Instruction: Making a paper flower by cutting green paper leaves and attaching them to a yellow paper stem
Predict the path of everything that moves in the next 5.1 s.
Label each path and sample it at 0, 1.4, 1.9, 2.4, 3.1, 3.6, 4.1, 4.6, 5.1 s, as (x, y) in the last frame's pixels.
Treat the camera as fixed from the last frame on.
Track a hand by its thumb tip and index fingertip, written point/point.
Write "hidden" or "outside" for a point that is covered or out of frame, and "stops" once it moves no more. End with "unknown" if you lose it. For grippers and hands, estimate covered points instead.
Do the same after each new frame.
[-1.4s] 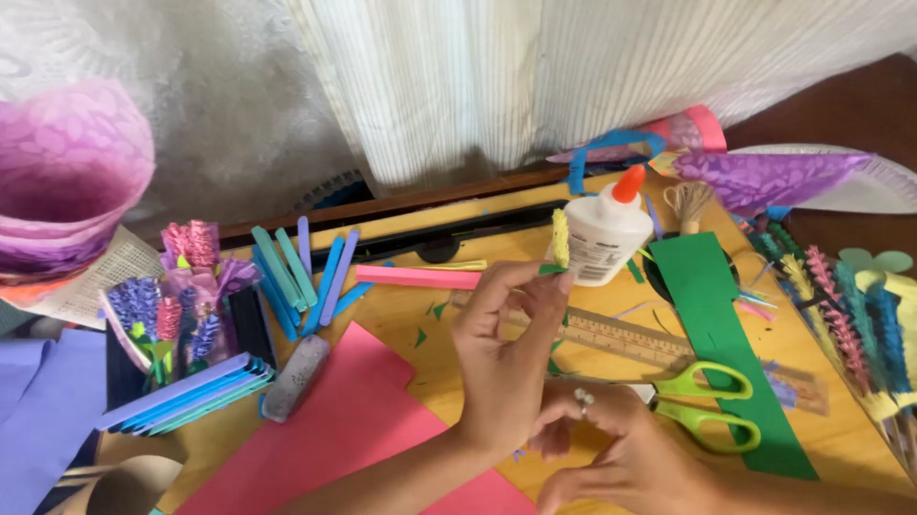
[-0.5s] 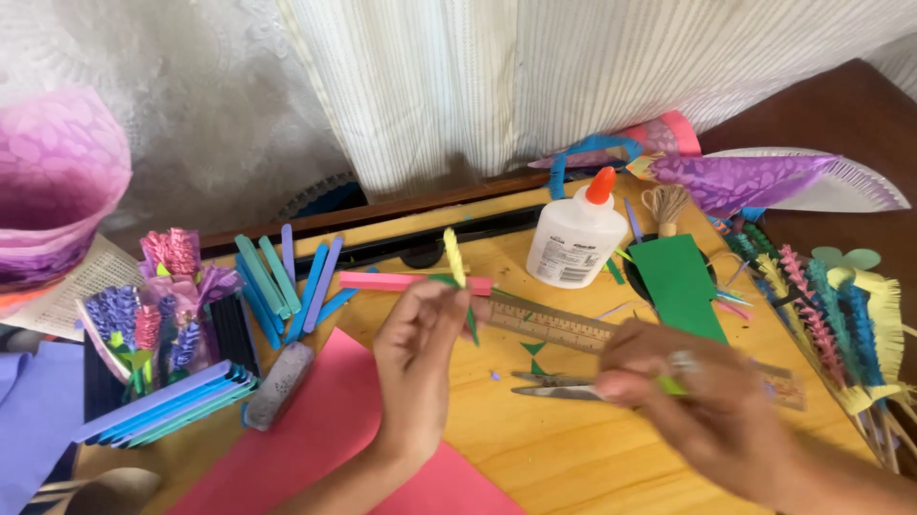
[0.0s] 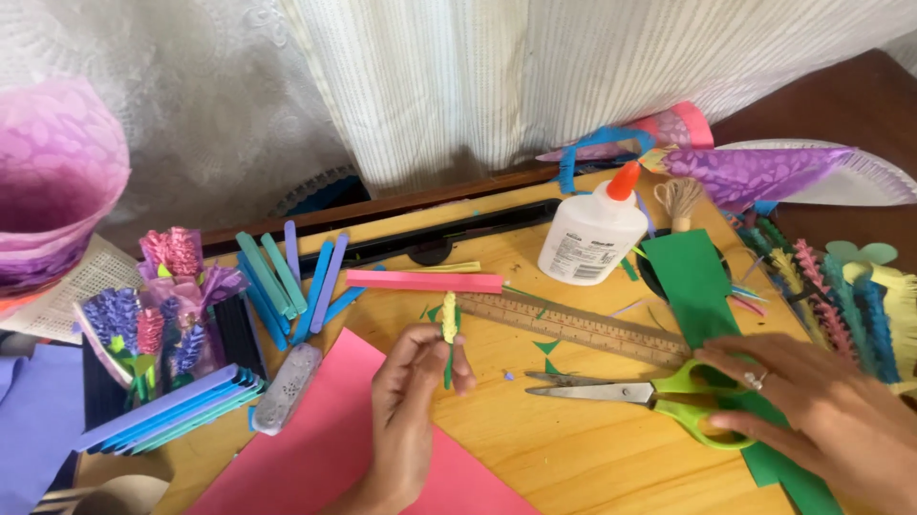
green-handled scissors: (656, 393) (763, 455) (650, 422) (659, 447) (681, 422) (638, 445) (646, 423) (654, 415) (707, 370)
left hand: (440, 347)/(458, 353) (450, 373)/(467, 372) (455, 354)/(480, 347) (451, 353)/(483, 341) (431, 360)/(447, 390) (433, 359)/(452, 385) (431, 361)/(454, 383) (443, 365)/(469, 380) (447, 366)/(476, 367)
right hand: (720, 423)/(697, 348) (862, 384)/(817, 349) (717, 370)/(684, 389) (690, 448)/(663, 432) (715, 401)/(677, 396) (663, 480)/(638, 435) (648, 443)/(616, 395) (661, 437)/(619, 386) (711, 363)/(661, 391)

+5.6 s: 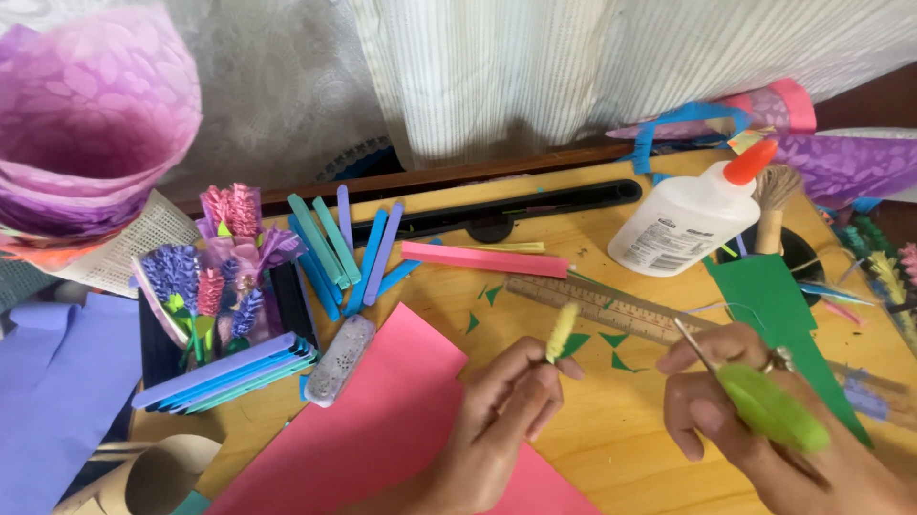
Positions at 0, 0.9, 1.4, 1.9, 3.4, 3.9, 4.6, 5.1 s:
yellow paper flower with green leaf: (560, 339) (590, 356) (594, 360) (594, 359) (595, 365) stops
green-handled scissors: (731, 379) (659, 402) (652, 403) stops
left hand: (547, 371)/(576, 381) (573, 394)/(604, 386) (574, 398)/(605, 389) (574, 396)/(607, 391) (576, 401)/(609, 392) (575, 400)/(609, 394) (579, 399)/(606, 394) (585, 400)/(586, 415)
right hand: (695, 407)/(692, 441) (694, 416)/(683, 381) (686, 408)/(668, 381) (693, 418)/(667, 381) (664, 422)/(666, 401) (685, 420)/(669, 383) (679, 413)/(671, 379) (668, 421)/(665, 391)

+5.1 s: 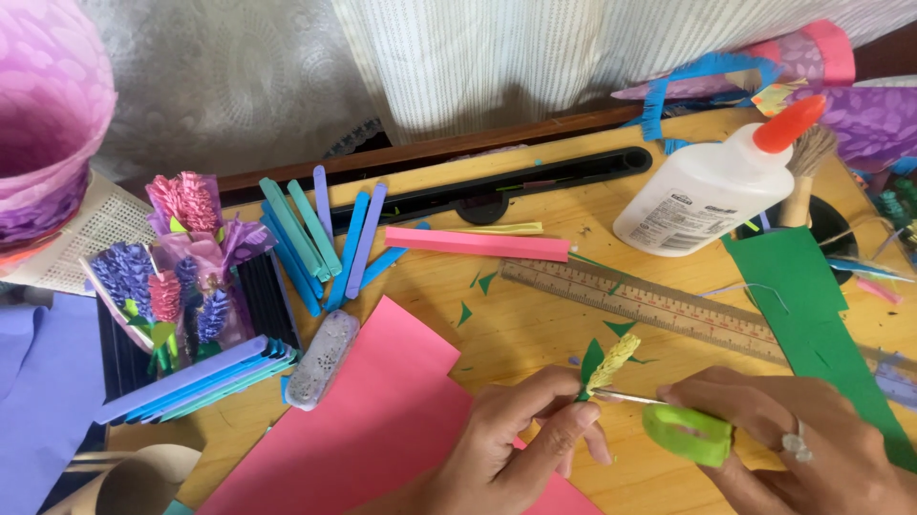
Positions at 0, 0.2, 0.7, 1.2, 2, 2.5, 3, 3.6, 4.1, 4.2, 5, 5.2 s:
green-handled scissors: (665, 411) (672, 420) (673, 404) (668, 408) (672, 420) (686, 409) (678, 412) (696, 424) (683, 416) (684, 417) (688, 412) (686, 410)
left hand: (588, 412)/(589, 424) (588, 411)/(607, 406) (589, 409)/(599, 405) (594, 408)/(595, 413) (593, 412)/(582, 423) (588, 409)/(583, 415) (593, 412)/(588, 418) (591, 412)/(589, 414) (593, 418)/(596, 416) (591, 418)/(598, 416) (585, 409)/(596, 402) (587, 414)/(613, 399)
right hand: (683, 426)/(680, 393) (707, 444)/(675, 399) (702, 419)/(684, 380) (700, 426)/(686, 385) (711, 456)/(679, 399) (709, 437)/(684, 383) (693, 428)/(679, 385) (707, 449)/(700, 393) (735, 464)/(683, 393) (702, 435)/(680, 393) (710, 443)/(692, 384) (704, 435)/(687, 387)

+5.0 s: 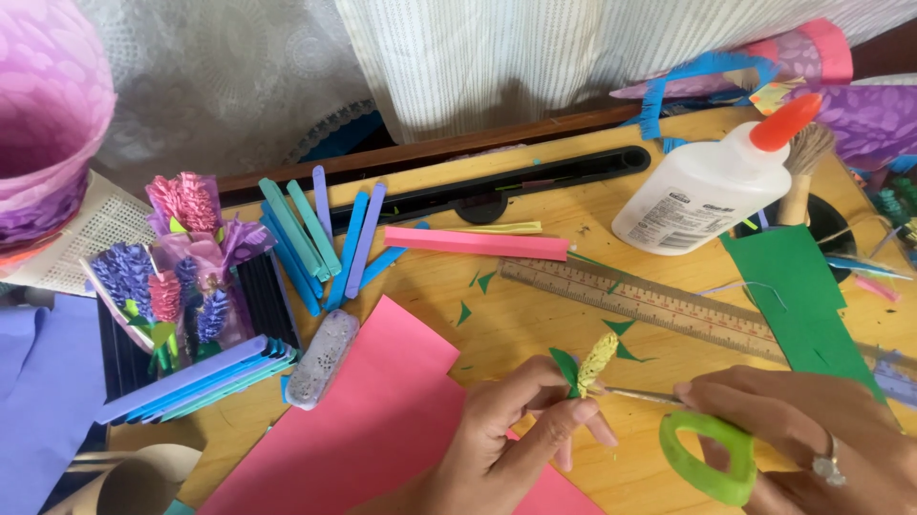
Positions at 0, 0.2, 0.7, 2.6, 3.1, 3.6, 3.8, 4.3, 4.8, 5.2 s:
yellow paper flower with green leaf: (592, 368) (601, 372) (606, 377) (599, 402) (600, 412) (598, 415) (598, 415) (593, 412) (600, 418) (606, 418)
green-handled scissors: (686, 411) (684, 409) (682, 415) (693, 425) (699, 435) (688, 436) (684, 436) (695, 438) (692, 436) (681, 439)
left hand: (583, 409)/(594, 401) (585, 413)/(611, 399) (590, 413)/(590, 426) (577, 424)/(629, 414) (576, 427)/(629, 410) (573, 428)/(621, 426) (573, 425)/(619, 432) (571, 422)/(614, 431) (577, 431)/(612, 438) (582, 428)/(615, 427)
right hand: (708, 442)/(690, 383) (702, 434)/(685, 386) (702, 443)/(678, 391) (725, 464)/(686, 402) (722, 472)/(696, 409) (751, 482)/(688, 412) (732, 475)/(684, 415) (746, 482)/(691, 409) (756, 484)/(690, 412) (740, 483)/(679, 417)

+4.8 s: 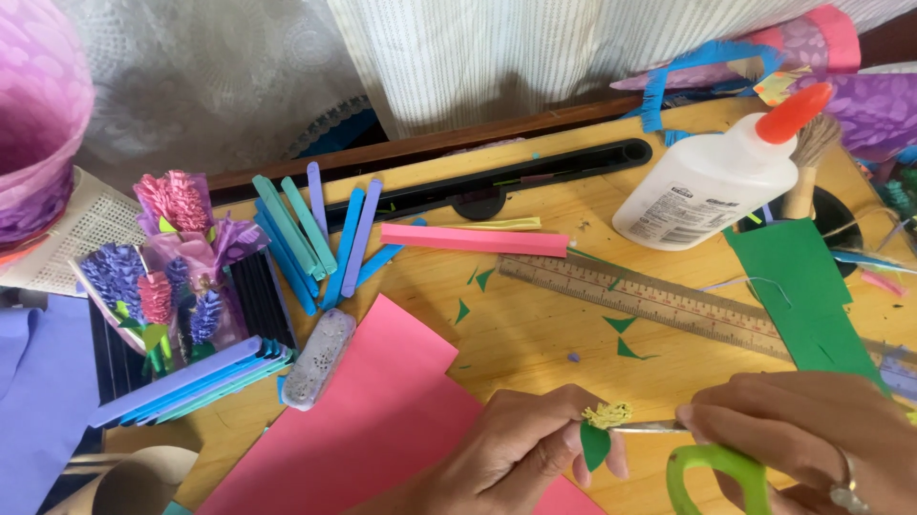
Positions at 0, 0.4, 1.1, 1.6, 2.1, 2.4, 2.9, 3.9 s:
yellow paper flower with green leaf: (602, 421) (608, 420) (604, 402) (611, 405) (602, 396) (607, 396) (606, 393) (611, 386)
green-handled scissors: (696, 438) (686, 442) (693, 429) (690, 431) (694, 424) (695, 425) (689, 431) (685, 422)
left hand: (578, 435)/(614, 441) (584, 432)/(617, 429) (581, 417)/(612, 438) (588, 423)/(614, 423) (586, 419)/(606, 425) (588, 418)/(601, 429) stops
right hand: (763, 488)/(694, 413) (747, 489)/(683, 419) (714, 455)/(687, 407) (721, 466)/(688, 408) (716, 453)/(689, 401) (711, 451)/(685, 401) (714, 459)/(689, 409) (704, 449)/(687, 400)

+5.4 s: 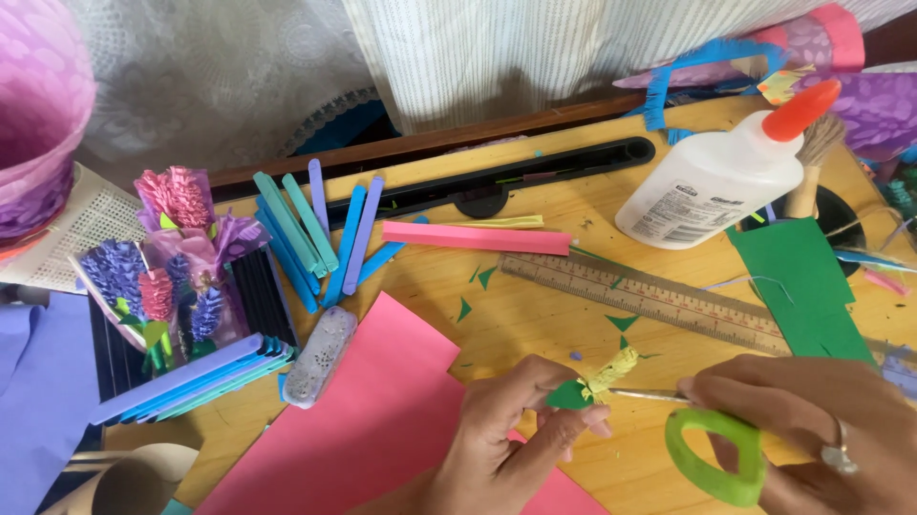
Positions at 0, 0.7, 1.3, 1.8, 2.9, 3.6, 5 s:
green-handled scissors: (693, 408) (698, 421) (691, 415) (691, 427) (676, 417) (699, 401) (681, 411)
left hand: (594, 412)/(592, 398) (593, 413)/(593, 404) (588, 411)/(599, 419) (585, 415)/(585, 416) (595, 413)/(579, 420) (576, 399)/(582, 399) (583, 402)/(592, 401)
right hand: (716, 441)/(691, 381) (722, 450)/(697, 399) (711, 445)/(688, 396) (718, 462)/(691, 398) (691, 449)/(679, 401) (718, 431)/(696, 378) (702, 438)/(681, 391)

